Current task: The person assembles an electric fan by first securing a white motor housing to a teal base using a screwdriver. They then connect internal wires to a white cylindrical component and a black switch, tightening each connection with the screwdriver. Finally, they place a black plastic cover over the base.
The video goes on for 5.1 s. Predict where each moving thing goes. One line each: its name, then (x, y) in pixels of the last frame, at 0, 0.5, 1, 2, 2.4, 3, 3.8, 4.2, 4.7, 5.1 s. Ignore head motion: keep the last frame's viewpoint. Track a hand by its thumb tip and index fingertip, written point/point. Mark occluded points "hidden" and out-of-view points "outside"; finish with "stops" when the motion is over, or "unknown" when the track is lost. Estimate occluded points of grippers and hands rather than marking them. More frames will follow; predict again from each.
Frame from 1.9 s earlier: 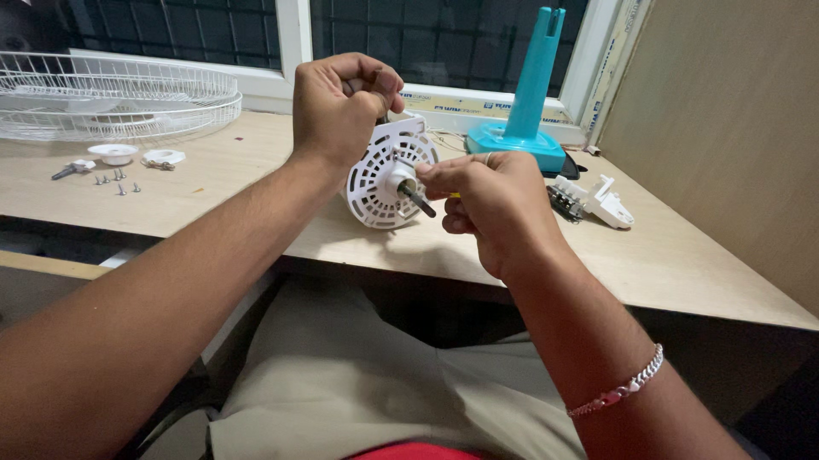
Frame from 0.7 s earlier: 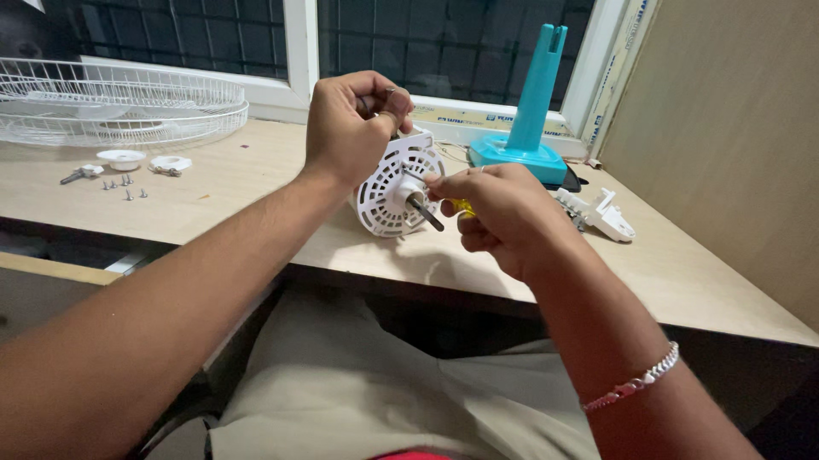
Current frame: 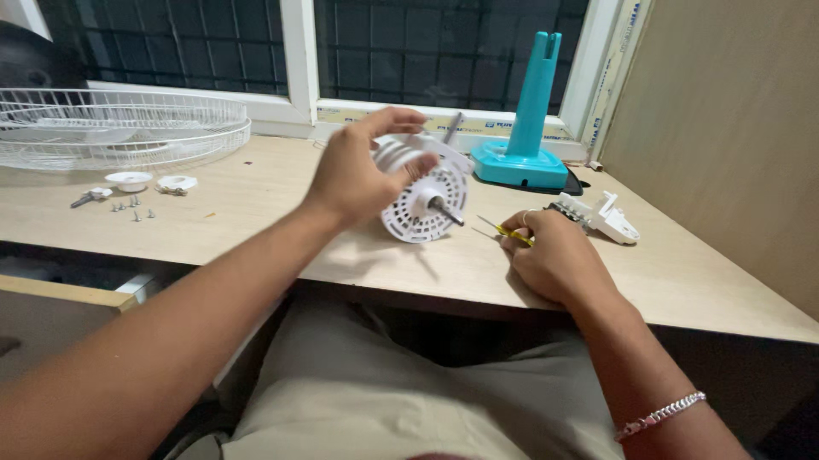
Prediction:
white fan motor housing: (420, 189) (445, 184) (445, 187) (447, 184) (445, 185) (440, 184) (462, 180) (463, 182) (446, 179) (435, 150)
left hand: (439, 164)/(422, 127) (444, 207)/(443, 149) (439, 204)/(440, 151) (442, 204)/(441, 151) (441, 203)/(440, 149) (426, 187)/(433, 140) (437, 218)/(421, 161) (430, 222)/(451, 146) (429, 191)/(419, 142) (425, 190)/(404, 108)
right hand: (508, 246)/(503, 231) (511, 206)/(516, 213) (464, 203)/(468, 211) (477, 193)/(474, 240) (478, 217)/(482, 189) (504, 225)/(484, 208) (493, 223)/(525, 187) (504, 195)/(513, 187) (473, 157)/(485, 158) (472, 111)/(484, 127)

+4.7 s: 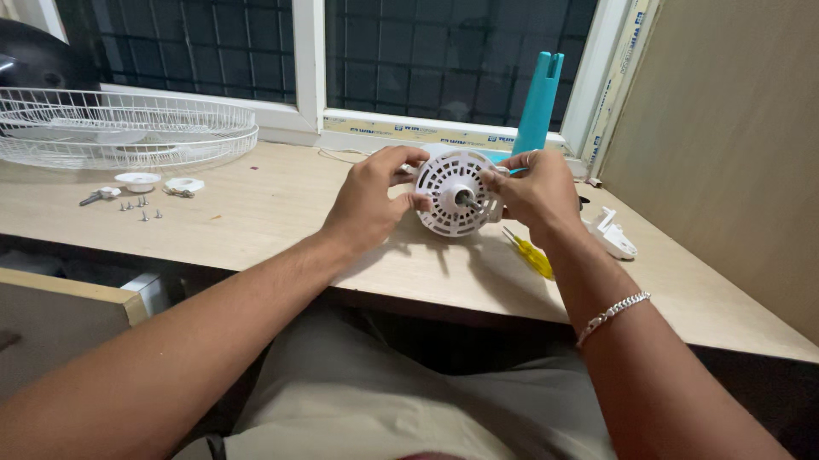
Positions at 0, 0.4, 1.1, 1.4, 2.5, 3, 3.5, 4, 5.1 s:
white fan motor housing: (454, 193) (445, 166) (428, 179) (432, 173) (400, 172) (388, 170) (388, 170) (389, 170) (432, 164)
left hand: (438, 204)/(430, 157) (434, 203)/(417, 125) (423, 180)/(386, 131) (441, 216)/(383, 132) (423, 205)/(362, 150) (418, 205)/(360, 156) (419, 205)/(359, 153) (423, 206)/(359, 151) (451, 216)/(429, 171)
right hand: (481, 172)/(493, 174) (482, 129)/(492, 145) (472, 117)/(503, 119) (443, 199)/(503, 159) (425, 244)/(431, 209) (416, 259)/(427, 214) (416, 260)/(426, 215) (417, 260)/(425, 219) (440, 186)/(467, 157)

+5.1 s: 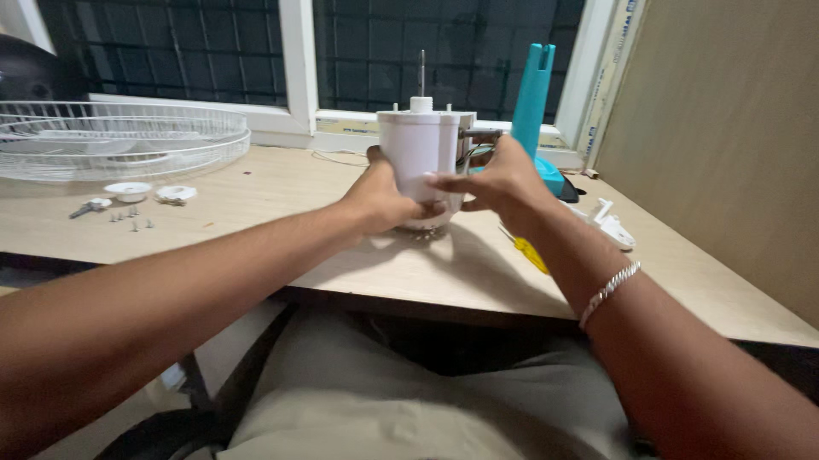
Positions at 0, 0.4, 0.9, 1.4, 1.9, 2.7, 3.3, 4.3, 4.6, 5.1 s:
white fan motor housing: (424, 164) (506, 164) (592, 172) (609, 172) (602, 169) (611, 169) stops
teal fan base: (527, 128) (527, 128) (527, 128) (527, 128) (527, 128) (559, 163) (548, 154) (466, 150) (451, 142) (453, 115)
black plastic base cover: (568, 192) (568, 192) (568, 192) (568, 192) (568, 192) (568, 192) (526, 190) (459, 203) (436, 204) (381, 155)
left hand: (444, 215)/(421, 171) (502, 197)/(473, 161) (558, 189)/(553, 165) (563, 191)/(568, 172) (473, 149)/(456, 165) (457, 124)/(474, 150) (497, 181)/(494, 173) (417, 209)/(408, 202) (390, 208)/(386, 202) (310, 129)/(321, 117)
right hand: (430, 185)/(458, 155) (523, 176)/(537, 152) (610, 190)/(618, 173) (620, 184)/(631, 178) (621, 172)/(665, 177) (519, 194)/(515, 171) (494, 204)/(505, 169) (481, 144)/(457, 130) (484, 130)/(451, 103) (532, 113)/(517, 61)

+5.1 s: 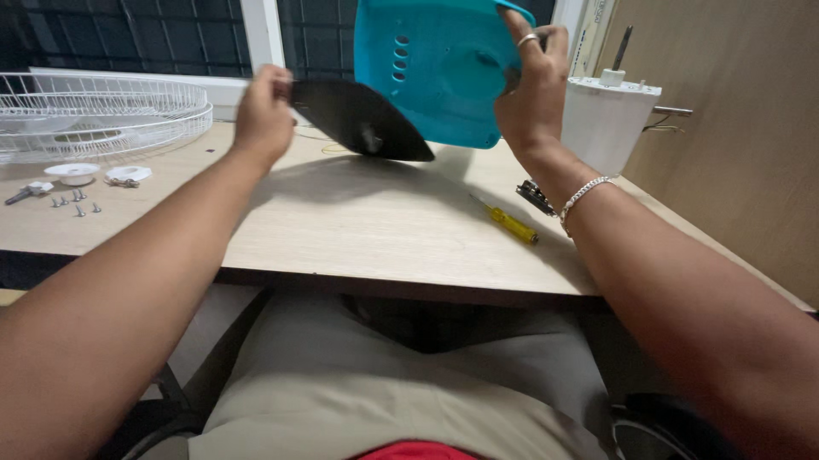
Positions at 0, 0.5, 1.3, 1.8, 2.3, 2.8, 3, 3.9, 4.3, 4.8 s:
teal fan base: (438, 70) (448, 75) (452, 94) (458, 113) (456, 124) (454, 124) (446, 115) (440, 116) (440, 116) (433, 119)
black plastic base cover: (358, 120) (242, 88) (258, 142) (238, 149) (238, 157) stops
white cylindrical capacitor with wires: (373, 145) (373, 145) (373, 145) (373, 145) (366, 147) (325, 120) (303, 107) (413, 118) (436, 117) (455, 99)
left hand: (281, 96)/(293, 82) (145, 102)/(166, 119) (190, 128)/(165, 135) (245, 149)/(241, 151) (358, 149)/(354, 134) (359, 153)/(357, 141) (314, 116)/(297, 109) (410, 125)/(414, 116) (393, 130)/(389, 129) (368, 157)/(352, 153)
right hand: (522, 71)/(506, 10) (533, 92)/(526, 26) (529, 107)/(517, 43) (537, 107)/(518, 59) (518, 119)/(521, 76) (512, 117)/(505, 104) (510, 116)/(495, 100) (422, 127)/(433, 68) (431, 133)/(428, 101) (446, 109)/(449, 82)

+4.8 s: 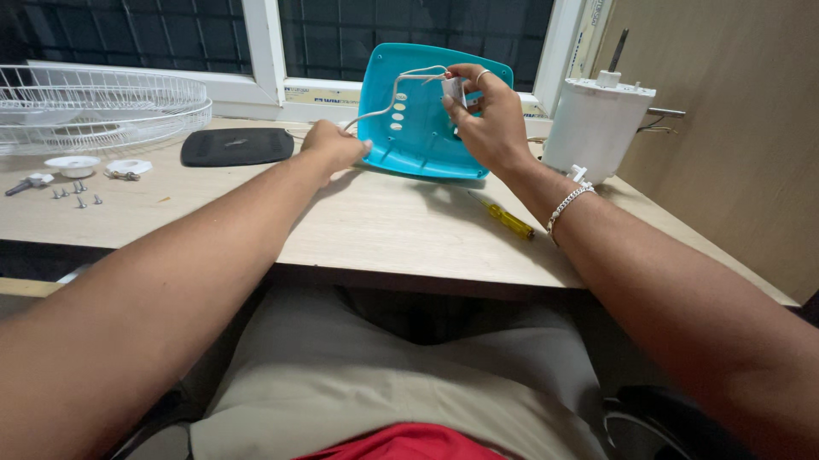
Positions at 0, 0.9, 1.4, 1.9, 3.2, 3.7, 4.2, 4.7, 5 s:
teal fan base: (430, 111) (428, 90) (445, 95) (443, 91) (448, 111) stops
white cylindrical capacitor with wires: (453, 92) (508, 91) (491, 131) (466, 155) (473, 130) (476, 119) (468, 124) (430, 161) (419, 172)
left hand: (365, 150)/(349, 145) (365, 91)/(350, 86) (393, 165)/(382, 109) (371, 121)/(365, 83) (370, 93)/(372, 98) (365, 99)/(356, 110) (369, 109)/(371, 102) (337, 58)/(362, 83) (327, 55)/(364, 69)
right hand: (444, 101)/(447, 74) (480, 71)/(498, 102) (477, 100)/(485, 132) (442, 129)/(457, 158) (455, 104)/(461, 118) (456, 113)/(464, 109) (435, 105)/(452, 116) (392, 152)/(389, 106) (381, 160)/(378, 103)

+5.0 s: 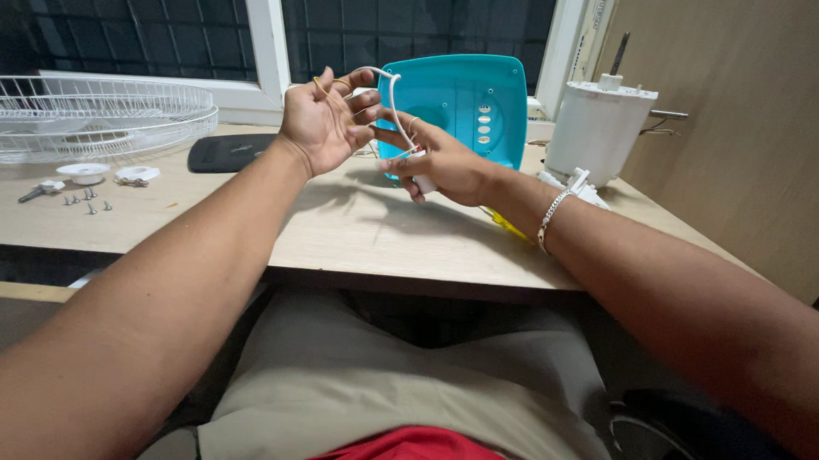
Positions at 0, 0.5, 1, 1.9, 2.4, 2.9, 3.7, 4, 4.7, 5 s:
white cylindrical capacitor with wires: (422, 178) (459, 140) (484, 134) (480, 127) (479, 125) (481, 125) (480, 121) (478, 115) (471, 111) (470, 109)
left hand: (330, 65)/(367, 78) (332, 96)/(353, 97) (373, 115)/(361, 122) (357, 114)/(355, 116) (368, 101)/(354, 115) (430, 149)/(426, 134) (426, 174)/(425, 155) (431, 165)/(424, 153) (457, 136)/(441, 124) (434, 119)/(438, 117)
right hand: (384, 166)/(380, 111) (428, 117)/(416, 103) (449, 119)/(452, 112) (448, 115)/(454, 120) (457, 126)/(465, 118) (456, 128)/(469, 124) (461, 143)/(484, 95) (458, 126)/(486, 91) (464, 128)/(471, 107) (461, 124)/(465, 105)

